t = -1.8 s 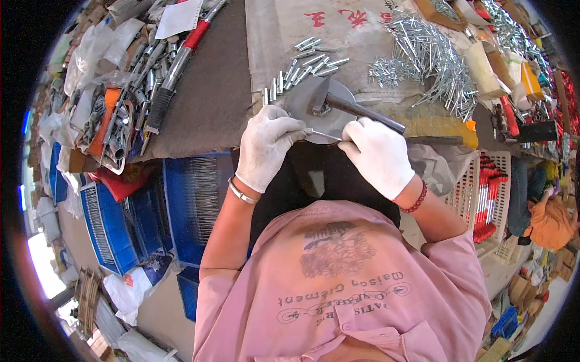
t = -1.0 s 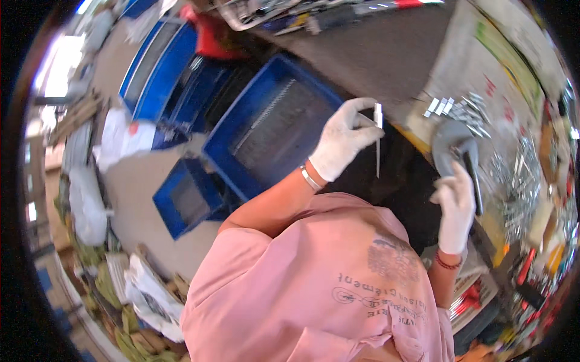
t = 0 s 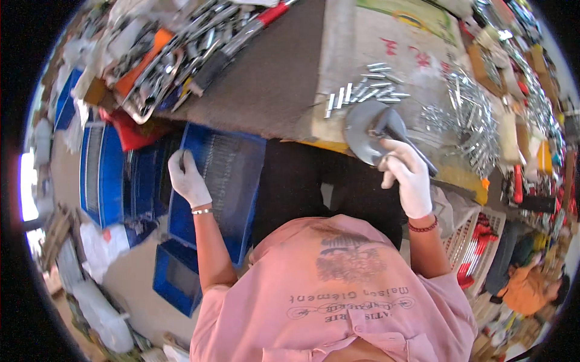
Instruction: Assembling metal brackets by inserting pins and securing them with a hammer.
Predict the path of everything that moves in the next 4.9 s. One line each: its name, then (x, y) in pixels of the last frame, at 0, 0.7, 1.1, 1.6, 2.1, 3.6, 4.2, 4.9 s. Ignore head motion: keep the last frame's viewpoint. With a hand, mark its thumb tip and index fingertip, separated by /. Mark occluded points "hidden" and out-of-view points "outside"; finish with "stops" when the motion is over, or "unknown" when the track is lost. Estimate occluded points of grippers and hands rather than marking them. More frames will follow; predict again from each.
short silver metal socket: (330, 106) (332, 101) (367, 141) (363, 142) (363, 148) stops
left hand: (189, 152)/(184, 150) (327, 113)/(327, 101) (359, 146)/(360, 139) (356, 146)/(358, 139) (352, 149)/(355, 145) stops
right hand: (389, 159)/(382, 144) (453, 157)/(452, 155) (434, 150)/(433, 147) (387, 153)/(387, 153) (380, 153)/(379, 154) (375, 154)/(378, 150) (406, 152)/(407, 135) (403, 154)/(403, 132)

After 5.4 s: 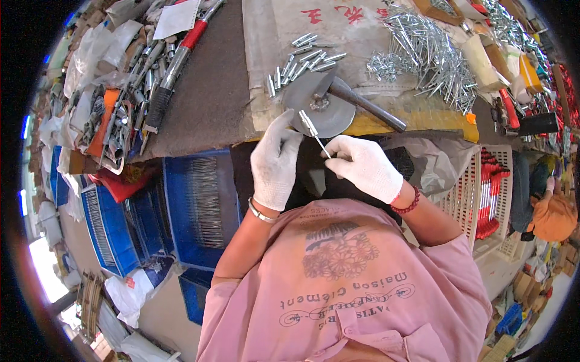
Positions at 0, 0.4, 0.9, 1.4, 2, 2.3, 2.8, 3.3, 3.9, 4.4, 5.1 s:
short silver metal socket: (307, 122) (291, 129) (207, 209) hidden hidden hidden hidden hidden hidden hidden hidden
thin metal rod: (323, 147) (303, 153) hidden hidden hidden hidden hidden hidden hidden hidden hidden
short silver metal socket: (271, 86) (271, 86) (271, 86) (271, 86) (271, 86) (263, 91) (305, 116) (307, 120) (310, 124) (305, 130) (304, 133)
thin metal rod: hidden hidden hidden hidden hidden hidden hidden hidden (331, 125) (319, 128) (322, 126)
left hand: (295, 137)/(290, 111) (296, 141)/(290, 140) (212, 209)/(205, 209) (200, 223)/(194, 226) (262, 105)/(266, 80) (262, 96)/(260, 89) (306, 120)/(299, 118) (311, 124)/(307, 118) (305, 131)/(305, 125) (302, 136)/(301, 131) (301, 139)/(300, 135)
right hand: (331, 163)/(330, 156) (311, 175)/(310, 168) (361, 111)/(351, 97) (359, 108)/(348, 96) (345, 136)/(335, 125) (395, 127)/(393, 115) (414, 93)/(415, 94) (356, 116)/(353, 115) (351, 127)/(349, 126) (335, 129)/(333, 128) (362, 90)/(365, 87)

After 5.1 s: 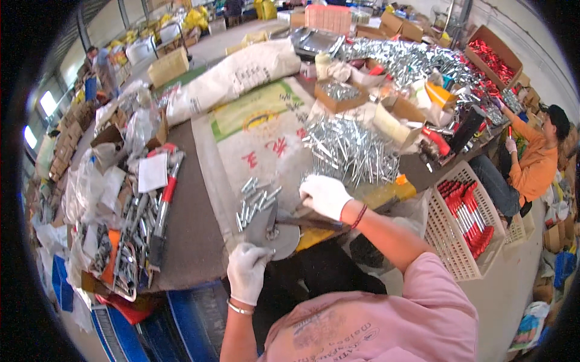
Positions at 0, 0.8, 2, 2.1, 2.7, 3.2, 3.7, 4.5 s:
hammer with dark handle: (297, 222) (297, 222) (287, 228) (285, 234) (285, 223) stops
short silver metal socket: (269, 252) (270, 246) (269, 244) (269, 244) (269, 250) (258, 254) (216, 299) hidden
thin metal rod: (281, 243) (282, 240) (287, 235) (282, 238) (286, 251) (276, 267) (242, 303) hidden
left hand: (269, 257)/(267, 255) (270, 250)/(268, 248) (270, 249)/(268, 245) (269, 249)/(268, 245) (265, 253)/(263, 246) (268, 265)/(250, 249) (226, 303)/(216, 296) (206, 344)/(202, 347)
right hand: (305, 202)/(306, 199) (281, 243)/(280, 239) (309, 231)/(292, 221) (312, 239)/(293, 234) (298, 254)/(299, 247) (288, 279)/(285, 273) (281, 267)/(267, 253) (296, 256)/(291, 255)

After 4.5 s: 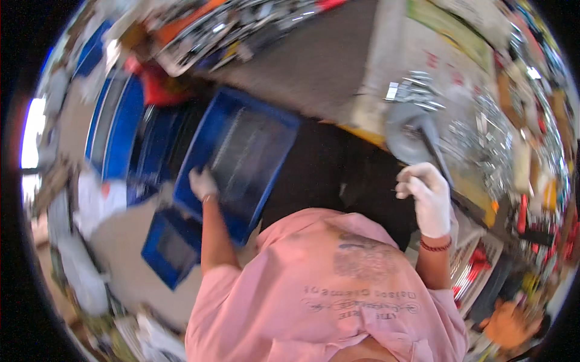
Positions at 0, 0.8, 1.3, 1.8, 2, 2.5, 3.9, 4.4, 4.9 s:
short silver metal socket: (392, 91) (378, 92) (400, 141) (392, 143) stops
thin metal rod: hidden hidden hidden (397, 149) (397, 149) (398, 152) hidden (408, 153) (406, 152)
left hand: (194, 178)/(186, 178) (362, 87)/(370, 85) (386, 139)/(388, 136) (380, 146)/(384, 140) stops
right hand: (406, 177)/(400, 171) (463, 176)/(462, 171) (460, 146)/(459, 145) (409, 157)/(408, 157) (408, 156)/(406, 155) (416, 150)/(418, 147) (396, 150)/(399, 147) (431, 168)/(436, 144) (426, 172)/(432, 145)

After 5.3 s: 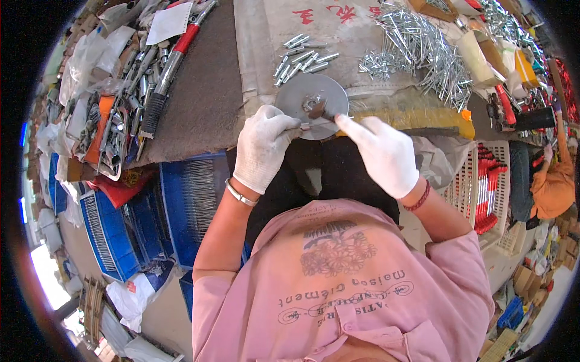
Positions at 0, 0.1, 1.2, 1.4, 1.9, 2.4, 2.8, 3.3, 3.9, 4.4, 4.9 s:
hammer with dark handle: (332, 118) (345, 106) (321, 131) (346, 123) (345, 122) (355, 125) (350, 117) (370, 131) (375, 132) (383, 132) (373, 138)
short silver metal socket: (301, 127) (302, 125) (301, 128) (304, 128) (304, 126) (304, 124) (300, 123) (309, 122) (311, 123) (305, 121) (276, 129)
thin metal rod: (322, 123) (329, 120) (331, 121) (331, 121) (330, 119) (327, 120) (331, 123) (338, 122) (341, 124) (327, 115) (290, 94)
left hand: (297, 134)/(295, 128) (297, 134)/(296, 127) (300, 132)/(297, 126) (301, 133)/(299, 128) (298, 132)/(298, 126) (298, 130)/(298, 122) (296, 127)/(294, 121) (304, 127)/(300, 123) (305, 127)/(303, 122) (301, 127)/(304, 115) (265, 127)/(273, 124)
right hand: (363, 142)/(340, 122) (370, 132)/(351, 110) (350, 144)/(341, 116) (363, 145)/(362, 107) (365, 144)/(364, 120) (346, 142)/(360, 135) (364, 131)/(368, 120) (370, 154)/(371, 130) (365, 153)/(372, 150) (387, 153)/(376, 163) (380, 159)/(369, 171)

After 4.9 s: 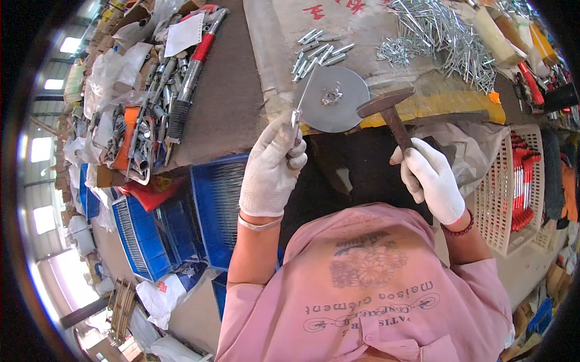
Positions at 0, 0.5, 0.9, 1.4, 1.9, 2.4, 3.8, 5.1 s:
hammer with dark handle: (395, 125) (392, 128) (385, 100) (346, 74) (338, 86) (372, 55) (404, 94) (404, 94)
short silver metal socket: (295, 125) (290, 121) (302, 84) (312, 84) (312, 86) (315, 89) (318, 124) hidden
thin metal rod: (306, 88) (296, 86) (319, 69) (332, 71) (340, 70) (339, 76) (335, 152) hidden
left hand: (283, 123)/(293, 120) (276, 121)/(288, 114) (298, 89)/(299, 80) (308, 90)/(305, 85) (309, 91)/(304, 86) (308, 96)/(304, 90) (310, 146)/(298, 120) (240, 227)/(233, 229)
right hand: (407, 149)/(397, 163) (401, 154)/(391, 164) (400, 135)/(386, 128) (366, 102)/(368, 92) (362, 102)/(369, 97) (397, 79)/(385, 87) (342, 170)/(337, 166) (342, 164)/(332, 153)

